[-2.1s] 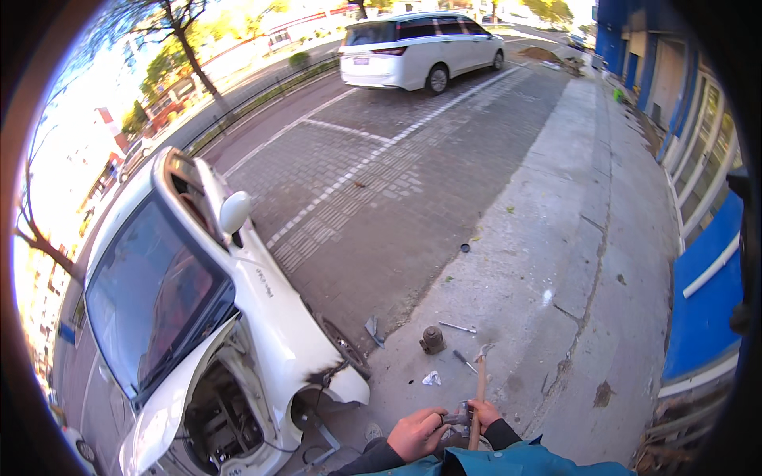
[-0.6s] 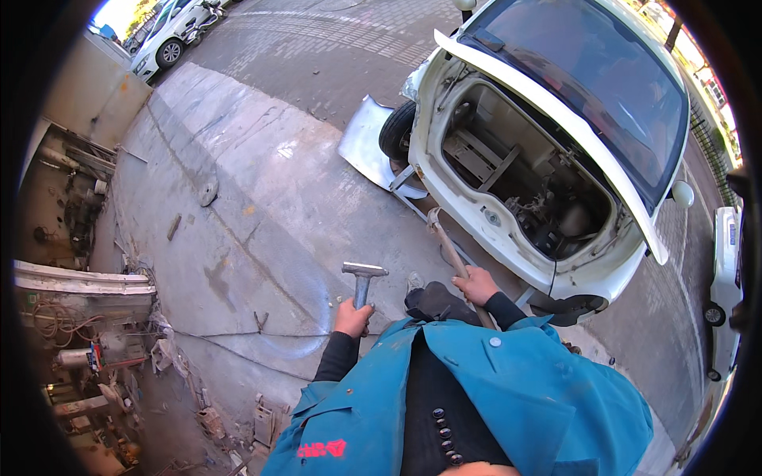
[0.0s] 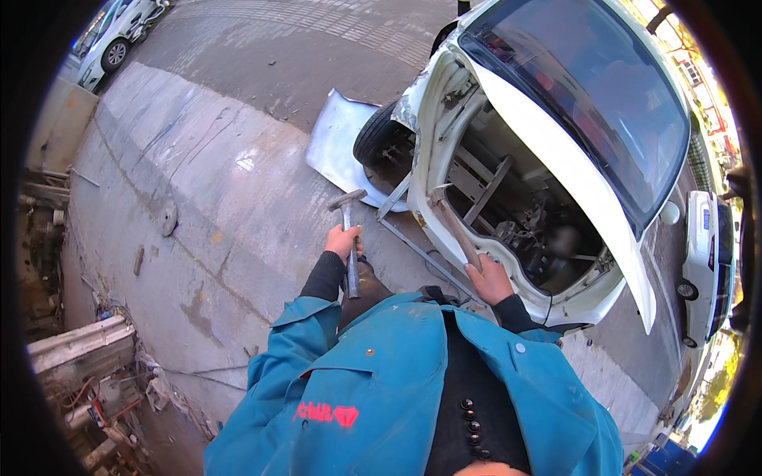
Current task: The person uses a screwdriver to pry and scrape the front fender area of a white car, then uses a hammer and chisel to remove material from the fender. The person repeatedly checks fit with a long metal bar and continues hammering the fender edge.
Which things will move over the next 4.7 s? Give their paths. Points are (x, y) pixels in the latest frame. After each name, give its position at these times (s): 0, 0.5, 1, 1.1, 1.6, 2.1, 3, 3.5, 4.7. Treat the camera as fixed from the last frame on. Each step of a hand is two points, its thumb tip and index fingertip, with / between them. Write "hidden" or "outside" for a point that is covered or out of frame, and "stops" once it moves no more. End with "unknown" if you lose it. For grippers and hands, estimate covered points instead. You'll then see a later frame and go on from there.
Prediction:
grey all-metal hammer: (349, 236) (370, 175) (364, 145) (364, 142) (362, 143) (358, 142) (354, 135) (375, 118) (389, 100)
wooden-handled claw hammer: (461, 238) (442, 191) (430, 171) (427, 163) (418, 156) (410, 159) (418, 160) (418, 144) (433, 95)
left hand: (360, 227)/(356, 231) (381, 171)/(376, 177) (379, 147)/(375, 150) (378, 144)/(373, 148) (374, 144)/(370, 147) (368, 144)/(365, 147) (362, 139)/(359, 139) (385, 119)/(381, 123) (401, 100)/(398, 105)
right hand: (466, 267)/(475, 266) (444, 222)/(453, 214) (433, 199)/(441, 192) (430, 191)/(439, 184) (420, 178)/(428, 168) (417, 187)/(424, 180) (421, 187)/(431, 180) (419, 170)/(432, 163) (428, 122)/(440, 121)

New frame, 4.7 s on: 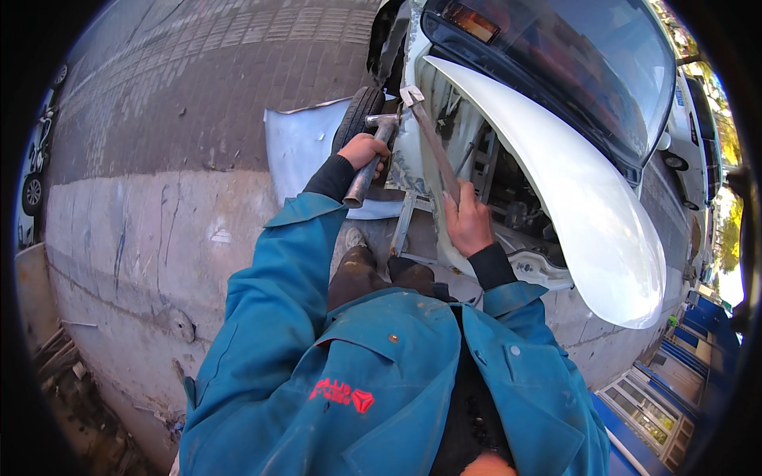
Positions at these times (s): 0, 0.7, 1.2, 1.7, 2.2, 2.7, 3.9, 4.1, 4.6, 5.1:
grey all-metal hammer: (371, 155) (372, 155) (347, 163) (343, 142) (358, 128) (361, 119) (358, 110) (360, 117) (360, 101) (362, 94)
wooden-handled claw hammer: (437, 150) (427, 146) (426, 216) (379, 230) (370, 193) (368, 189) (362, 180) (361, 201) (365, 191) (367, 176)
left hand: (386, 150)/(384, 156) (389, 156)/(383, 155) (359, 171)/(353, 160) (345, 157)/(344, 131) (358, 141)/(356, 124) (357, 135)/(351, 120) (350, 129)/(345, 116) (352, 130)/(349, 117) (354, 118)/(350, 103) (354, 110)/(348, 98)
right hand: (448, 198)/(459, 187) (443, 186)/(455, 181) (431, 252)/(438, 255) (367, 232)/(365, 236) (357, 203)/(358, 197) (352, 193)/(356, 197) (343, 184)/(350, 186) (356, 185)/(360, 190) (360, 178)/(363, 182) (349, 180)/(355, 181)

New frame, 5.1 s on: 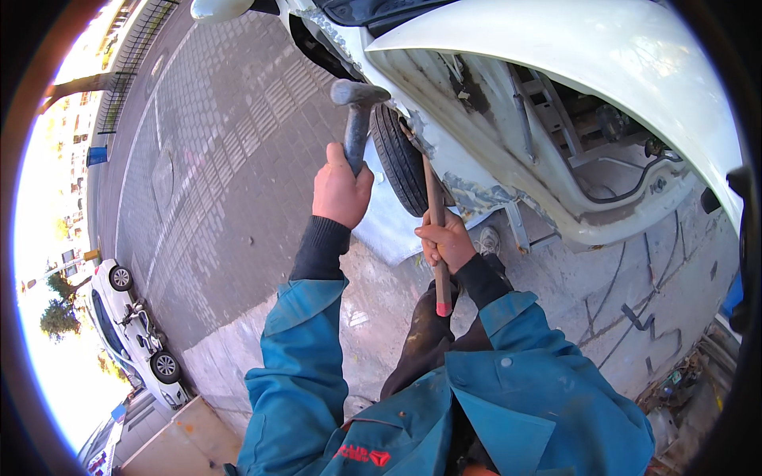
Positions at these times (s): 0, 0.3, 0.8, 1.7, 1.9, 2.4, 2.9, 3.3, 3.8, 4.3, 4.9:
grey all-metal hammer: (355, 143) (357, 142) (365, 129) (392, 181) (391, 186) (388, 184) (387, 186) (385, 186) (382, 181) (393, 197) (395, 200)
wooden-handled claw hammer: (437, 214) (440, 222) (438, 216) (445, 233) (439, 231) (444, 232) (445, 236) (433, 221) (434, 220) (459, 248) (466, 258)
left hand: (362, 166)/(345, 160) (363, 167)/(345, 159) (368, 155)/(351, 144) (395, 201)/(379, 193) (396, 206)/(380, 195) (394, 206)/(377, 196) (395, 207)/(379, 197) (394, 207)/(377, 198) (390, 205)/(375, 194) (400, 219)/(383, 209) (400, 223)/(384, 213)
right hand: (422, 234)/(429, 228) (423, 224)/(431, 224) (417, 232)/(427, 230) (428, 238)/(436, 234) (423, 254)/(430, 249) (426, 246)/(434, 244) (430, 231)/(435, 232) (421, 228)/(428, 226) (417, 224)/(424, 222) (442, 249)/(448, 245) (451, 258)/(456, 256)

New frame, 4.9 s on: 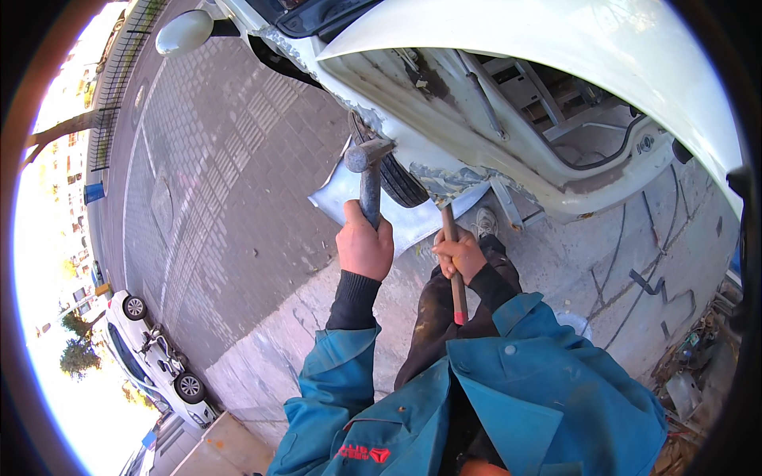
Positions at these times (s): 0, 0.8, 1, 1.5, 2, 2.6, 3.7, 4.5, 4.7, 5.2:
grey all-metal hammer: (370, 196) (363, 187) (363, 187) (360, 185) (370, 192) (370, 190) (378, 269) (382, 284) (378, 284) (338, 296)
wooden-handled claw hammer: (452, 243) (454, 237) (462, 232) (449, 235) (462, 233) (465, 232) (548, 273) (514, 192) (495, 192) (440, 255)
left hand: (378, 218)/(361, 211) (374, 208)/(357, 201) (374, 207)/(356, 199) (373, 206)/(355, 196) (377, 211)/(359, 202) (378, 207)/(361, 200) (393, 273)/(383, 276) (394, 283)/(389, 289) (389, 281)/(387, 288) (348, 294)/(346, 298)
right hand: (437, 245)/(442, 242) (438, 244)/(444, 239) (443, 228)/(450, 226) (437, 239)/(441, 235) (445, 237)/(450, 234) (445, 236)/(450, 233) (542, 310)/(551, 303) (535, 236)/(548, 223) (520, 239)/(531, 224) (447, 305)/(459, 302)

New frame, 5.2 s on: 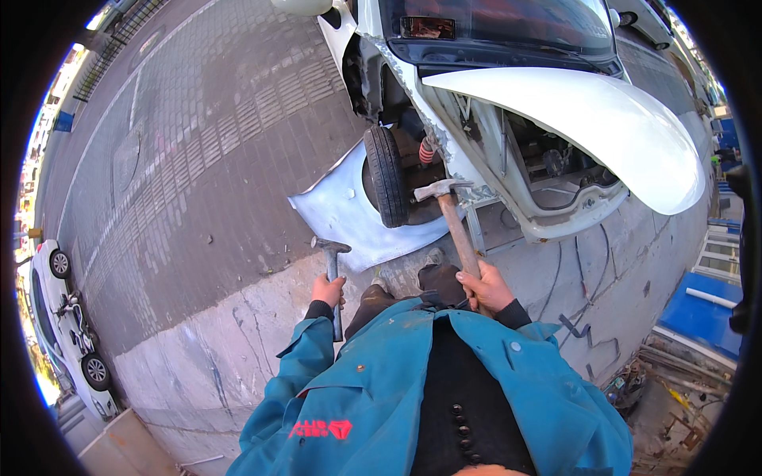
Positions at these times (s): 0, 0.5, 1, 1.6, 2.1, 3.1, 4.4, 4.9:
grey all-metal hammer: (332, 278) (301, 190) (288, 141) (249, 112) (286, 66) (420, 73) (423, 78) (430, 80)
wooden-handled claw hammer: (460, 238) (408, 210) (356, 249) (321, 214) (294, 172) (355, 88) stops
left hand: (344, 278)/(338, 283) (309, 203)/(295, 204) (287, 153)/(277, 150) (254, 122)/(251, 119) (287, 72)/(282, 70) (408, 76)/(419, 63) (411, 82)/(423, 68) (418, 83)/(427, 70)
right hand: (460, 274)/(465, 277) (401, 211)/(402, 218) (350, 239)/(345, 246) (312, 210)/(308, 216) (292, 166)/(283, 170) (352, 85)/(343, 79) (357, 80)/(348, 76) (353, 74)/(345, 75)

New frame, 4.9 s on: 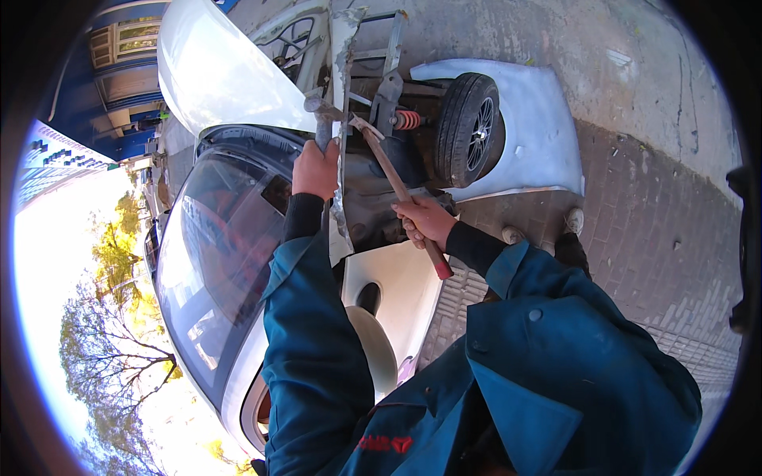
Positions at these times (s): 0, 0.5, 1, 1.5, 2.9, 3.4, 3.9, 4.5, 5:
grey all-metal hammer: (323, 140) (320, 139) (322, 132) (323, 124) (320, 99) (323, 93) (319, 91) (325, 91) (323, 85)
wooden-handled claw hammer: (401, 192) (406, 193) (412, 200) (399, 178) (397, 153) (395, 155) (393, 157) (405, 160) (414, 160)
left hand: (334, 142)/(322, 159) (332, 142)/(317, 160) (334, 136)/(319, 154) (331, 127)/(314, 144) (336, 96)/(325, 117) (337, 93)/(323, 112) (334, 87)/(321, 109) (337, 92)/(322, 111) (337, 85)/(324, 106)
right hand: (398, 209)/(409, 219) (400, 212)/(408, 216) (399, 209)/(406, 216) (393, 202)/(401, 205) (389, 172)/(395, 174) (390, 174)/(395, 176) (391, 179)/(398, 181) (397, 183)/(403, 183) (403, 180)/(409, 179)

